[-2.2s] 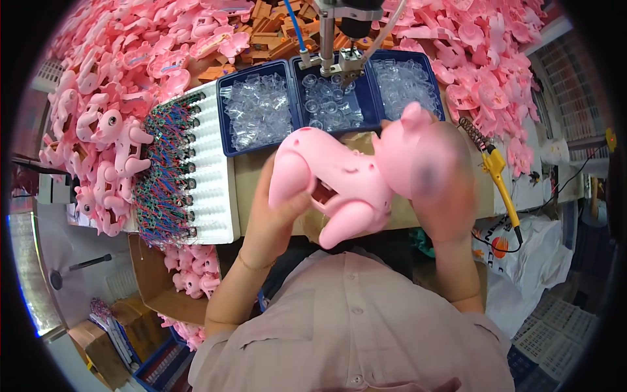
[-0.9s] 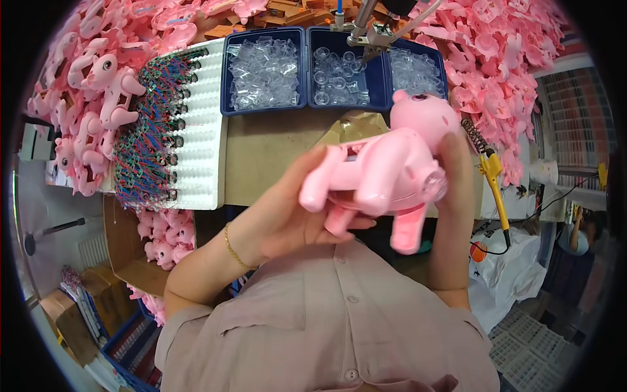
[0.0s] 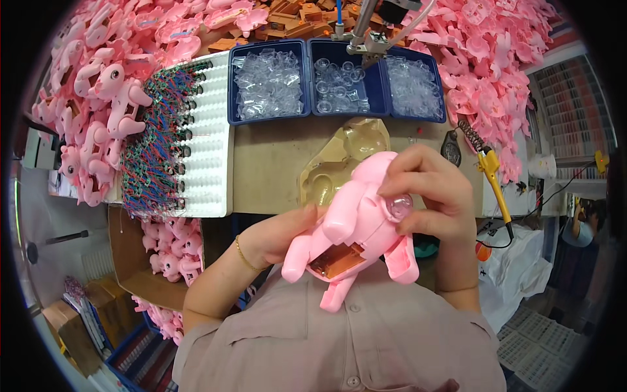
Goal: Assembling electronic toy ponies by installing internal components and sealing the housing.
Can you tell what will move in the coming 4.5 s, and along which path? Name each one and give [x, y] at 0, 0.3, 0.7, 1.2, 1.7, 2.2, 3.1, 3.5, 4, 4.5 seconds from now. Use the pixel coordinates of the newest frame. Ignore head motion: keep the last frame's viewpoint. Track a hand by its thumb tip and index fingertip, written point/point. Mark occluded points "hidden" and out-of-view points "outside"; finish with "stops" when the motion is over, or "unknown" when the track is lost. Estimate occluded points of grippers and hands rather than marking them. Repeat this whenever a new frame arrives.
assembled pink toy pony: [355, 225] [357, 215] [367, 198] [363, 222] [368, 216] [355, 170] [166, 270] [174, 270] stops
left hand: [324, 205]/[357, 221] [339, 196]/[362, 230] [331, 199]/[366, 195] [352, 245]/[353, 231] [362, 260]/[360, 224] [355, 231]/[331, 145] [175, 269]/[178, 268] [207, 237]/[201, 234] [210, 232]/[207, 229] [183, 224]/[191, 213]
right hand: [394, 240]/[381, 192] [388, 233]/[377, 196] [413, 224]/[396, 182] [395, 236]/[352, 229] [405, 241]/[353, 226] [463, 196]/[427, 120] [345, 169]/[337, 174] [328, 175]/[322, 179] [323, 186]/[317, 189] [342, 181]/[336, 181]

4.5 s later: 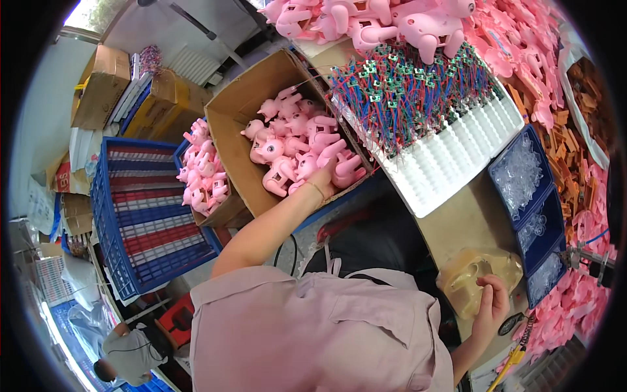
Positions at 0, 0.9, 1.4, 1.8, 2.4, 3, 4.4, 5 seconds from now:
pink pony half shell: hidden hidden hidden hidden [554, 317] [489, 280] stops
orange gearbox module: hidden hidden hidden [551, 161] [564, 181] [473, 270] [489, 311] [462, 346]
left hand: [332, 144]/[344, 143] [309, 169]/[313, 160] [456, 224]/[456, 226] [552, 174]/[549, 159] [561, 191]/[578, 172] [487, 260]/[484, 264] [479, 311]/[498, 298] [460, 337]/[483, 330]
right hand: [487, 288]/[483, 283] [478, 289]/[480, 285] [580, 252]/[586, 249] [593, 260]/[594, 258] [558, 338]/[563, 336] [465, 296]/[490, 280] [488, 337]/[517, 305] [467, 348]/[486, 340]

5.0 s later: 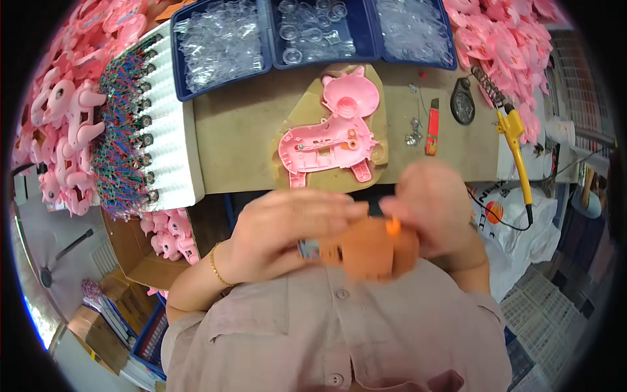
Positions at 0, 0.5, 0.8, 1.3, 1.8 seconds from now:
orange gearbox module: [361, 247] [353, 140] [346, 141] stops
left hand: [330, 249]/[343, 217] [320, 190]/[314, 158] [130, 133]/[132, 131] [117, 61]/[117, 61] [138, 39]/[132, 40]
right hand: [379, 236]/[381, 212] [393, 134]/[391, 100] [394, 132]/[387, 125] [413, 138]/[409, 136] [414, 139]/[411, 136]

